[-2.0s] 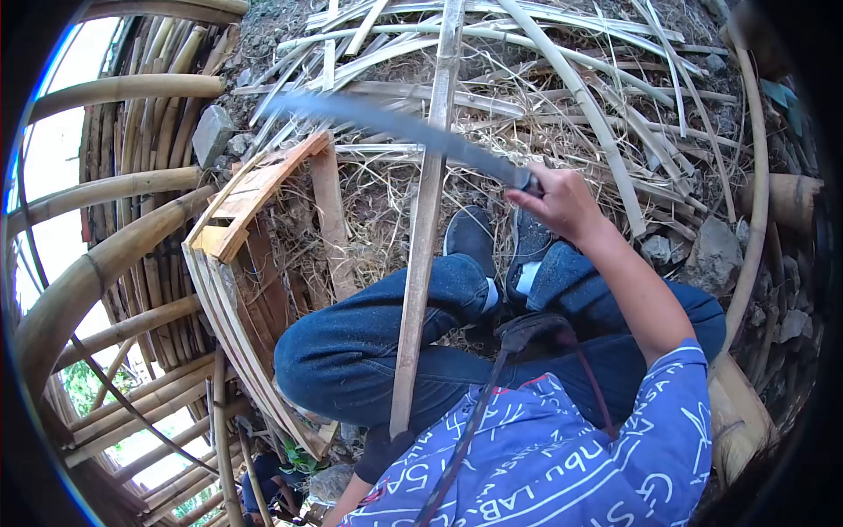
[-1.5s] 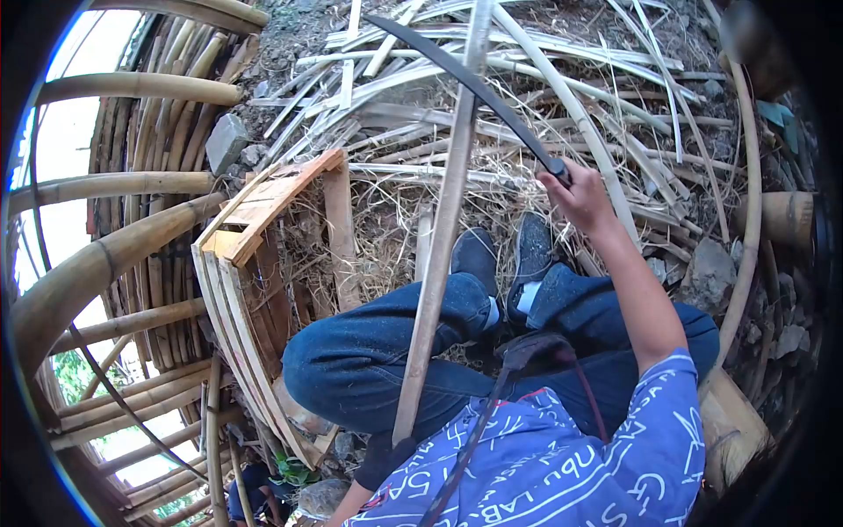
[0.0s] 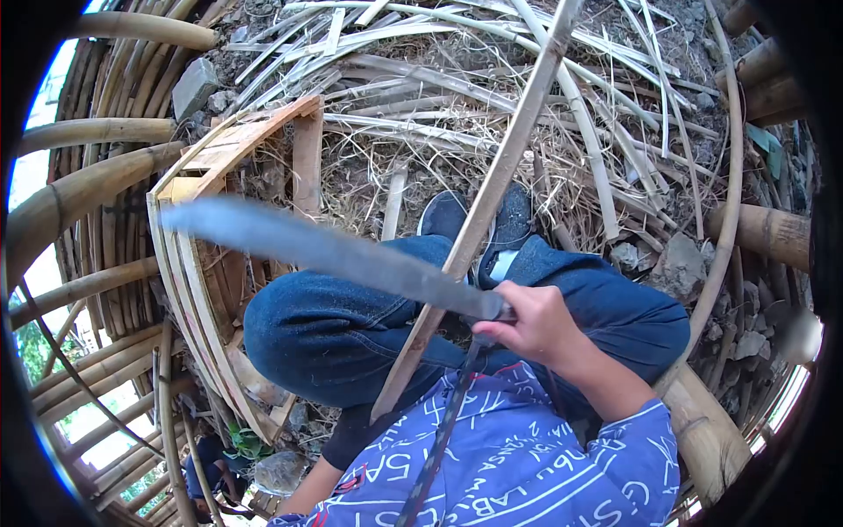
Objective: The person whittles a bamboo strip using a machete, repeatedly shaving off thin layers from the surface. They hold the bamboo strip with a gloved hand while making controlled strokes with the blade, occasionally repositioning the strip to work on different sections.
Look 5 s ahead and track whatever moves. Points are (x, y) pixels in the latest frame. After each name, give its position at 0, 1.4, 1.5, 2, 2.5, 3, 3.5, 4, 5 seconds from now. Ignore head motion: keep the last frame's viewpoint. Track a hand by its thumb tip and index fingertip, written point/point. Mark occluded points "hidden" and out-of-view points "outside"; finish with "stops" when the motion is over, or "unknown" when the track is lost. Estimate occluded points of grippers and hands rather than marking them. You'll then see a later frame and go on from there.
steel machete with dark handle: (342, 258) (525, 98) (487, 109) (503, 141) (680, 143) (662, 151) (434, 245) (382, 285) (576, 96)
long flat bamboo strip: (490, 198) (496, 204) (492, 206) (485, 200) (593, 250) (617, 200) (558, 165) (575, 169) (546, 209)
left hand: (397, 411)/(388, 399) (396, 414)/(388, 398) (395, 415)/(388, 398) (402, 419)/(391, 402) (431, 417)/(391, 390) (493, 373)/(476, 356) (439, 382)/(418, 376) (437, 380)/(419, 372) (438, 373)/(420, 363)
right hand: (477, 319)/(507, 296) (568, 209)/(579, 214) (535, 243)/(549, 237) (454, 301)/(468, 280) (524, 309)/(545, 302) (538, 350)/(547, 338) (548, 364)/(574, 339) (529, 361)/(564, 329) (623, 249)/(643, 240)

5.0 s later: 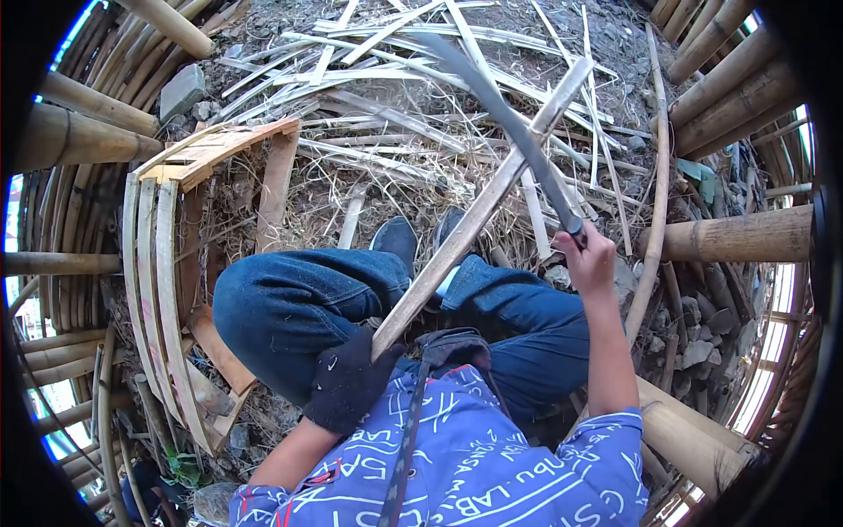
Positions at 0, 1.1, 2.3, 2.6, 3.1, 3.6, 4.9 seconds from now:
steel machete with dark handle: (511, 125) (607, 118) (562, 147) (442, 195) (399, 263) (483, 167) (404, 220)
long flat bamboo strip: (485, 204) (489, 210) (488, 215) (474, 185) (497, 207) (480, 210) (508, 207)
left hand: (396, 345)/(378, 339) (396, 347)/(379, 335) (384, 360)/(363, 361) (382, 354)/(374, 358) (400, 360)/(392, 358) (394, 349)/(387, 354) (426, 324)/(419, 319)
right hand: (549, 236)/(568, 235) (614, 208)/(614, 220) (574, 249)/(576, 261) (510, 303)/(516, 302) (493, 294)/(531, 274) (537, 256)/(557, 264) (494, 297)/(522, 298)

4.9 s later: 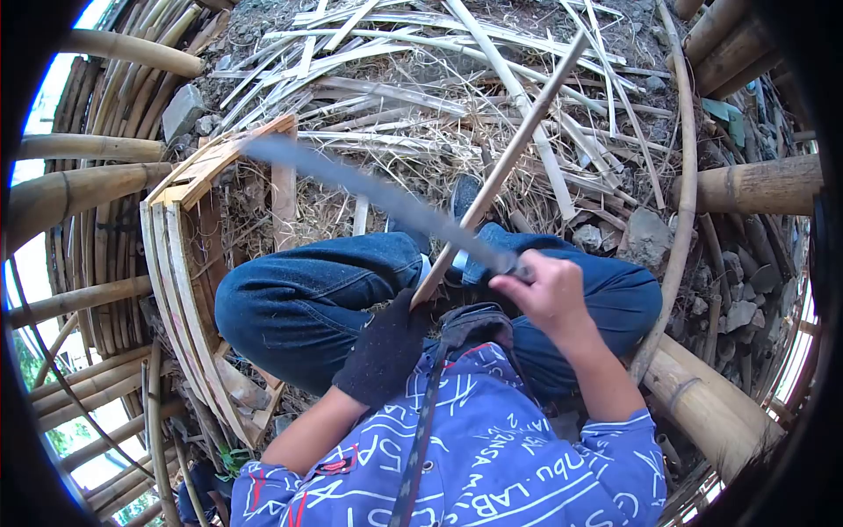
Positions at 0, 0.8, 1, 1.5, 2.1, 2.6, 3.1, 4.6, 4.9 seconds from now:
steel machete with dark handle: (389, 200) (526, 106) (552, 122) (352, 254) (362, 227) (370, 261) (380, 255) (395, 130) (458, 123)
long flat bamboo strip: (503, 169) (480, 191) (469, 174) (504, 187) (499, 180) (514, 185) (504, 188) (504, 211) (540, 165)
left hand: (424, 308)/(420, 302) (404, 328)/(397, 318) (400, 322)/(395, 309) (438, 323)/(441, 316) (457, 314)/(447, 313) (476, 313)/(455, 311) (461, 317)/(438, 313) (522, 284)/(482, 293) (560, 224)/(540, 207)
right hand: (495, 274)/(533, 270) (560, 190)/(589, 206) (577, 204)/(587, 223) (477, 302)/(485, 292) (468, 293)/(483, 291) (503, 258)/(513, 254) (495, 279)/(506, 263) (563, 237)/(580, 231) (611, 143)/(626, 151)

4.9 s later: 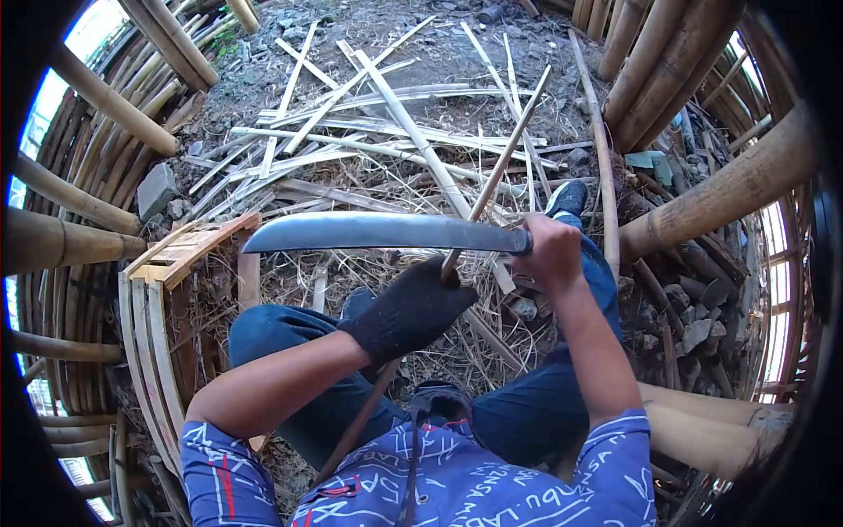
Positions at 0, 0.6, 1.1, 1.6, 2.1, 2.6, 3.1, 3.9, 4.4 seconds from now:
steel machete with dark handle: (393, 232) (447, 204) (484, 161) (415, 259) (422, 249) (472, 154) (503, 169) (424, 198) (497, 142)
long flat bamboo strip: (452, 261) (495, 259) (470, 268) (451, 265) (461, 263) (451, 270) (457, 281) (498, 228) (508, 215)
left hand: (470, 303)/(455, 292) (514, 292)/(488, 290) (490, 301)/(461, 303) (469, 296)/(455, 286) (476, 292)/(458, 289) (470, 295)/(446, 300) (475, 310)/(448, 311) (474, 312)/(463, 316) (458, 280)/(449, 321)
right hand: (516, 230)/(529, 234) (553, 226)/(561, 229) (545, 228)/(549, 229) (505, 243)/(518, 241) (517, 239)/(526, 237) (526, 228)/(534, 232) (535, 228)/(543, 229) (515, 267)/(526, 252) (553, 227)/(565, 218)

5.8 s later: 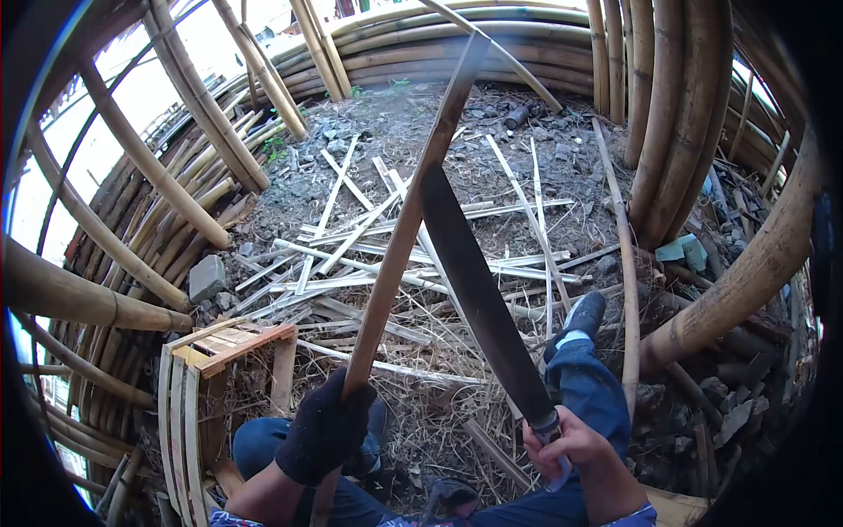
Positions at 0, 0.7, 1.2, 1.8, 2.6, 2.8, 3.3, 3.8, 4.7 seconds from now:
steel machete with dark handle: (485, 310) (480, 313) (484, 310) (484, 312) (463, 338) (492, 309) (477, 317) (478, 317) (469, 325)
long flat bamboo strip: (393, 267) (381, 266) (388, 270) (387, 272) (381, 258) (369, 255) (371, 258) (372, 260) (382, 277)
left hand: (370, 388)/(366, 392) (360, 382)/(357, 389) (367, 384)/(362, 386) (362, 384)/(346, 383) (343, 388)/(335, 388) (336, 379)/(332, 382) (341, 379)/(338, 382) (341, 379)/(338, 382) (358, 389)/(343, 384)
right hand: (542, 453)/(538, 445) (538, 450)/(535, 443) (539, 452)/(538, 443) (551, 443)/(544, 438) (519, 438)/(517, 437) (548, 440)/(538, 438) (550, 459)/(544, 455) (549, 458)/(543, 453) (529, 462)/(526, 461)

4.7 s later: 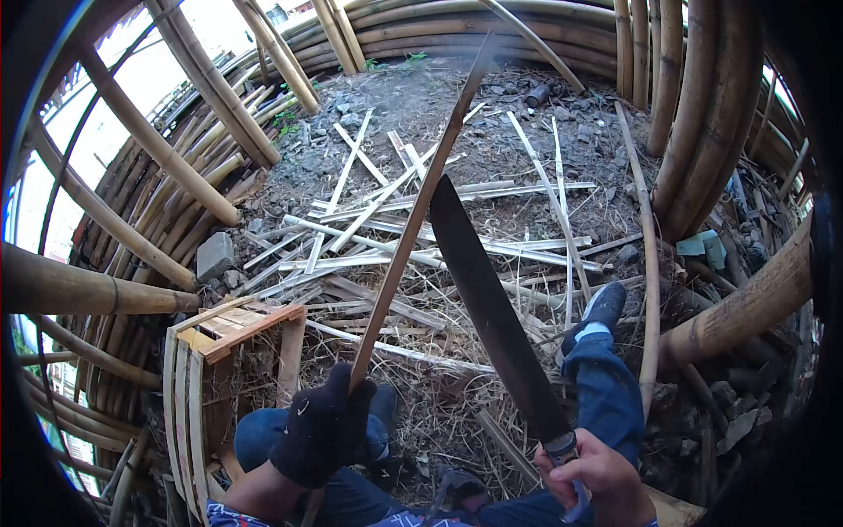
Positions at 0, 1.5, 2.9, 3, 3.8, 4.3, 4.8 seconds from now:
steel machete with dark handle: (495, 320) (537, 279) (446, 327) (577, 288) (398, 344) (466, 329) (359, 367)
long flat bamboo strip: (399, 263) (451, 316) (498, 376) (503, 391) (492, 362) (380, 330) (428, 392)
left hand: (370, 388)/(353, 383) (410, 391)/(409, 418) (457, 446)/(440, 473) (453, 453)/(437, 478) (440, 428)/(446, 445) (324, 430)/(343, 464) (384, 467)/(386, 468)
right hand: (550, 475)/(545, 471) (538, 416)/(548, 400) (546, 362)/(550, 365) (565, 351)/(568, 353) (488, 424)/(497, 413) (497, 459)/(491, 469) (443, 446)/(454, 437)

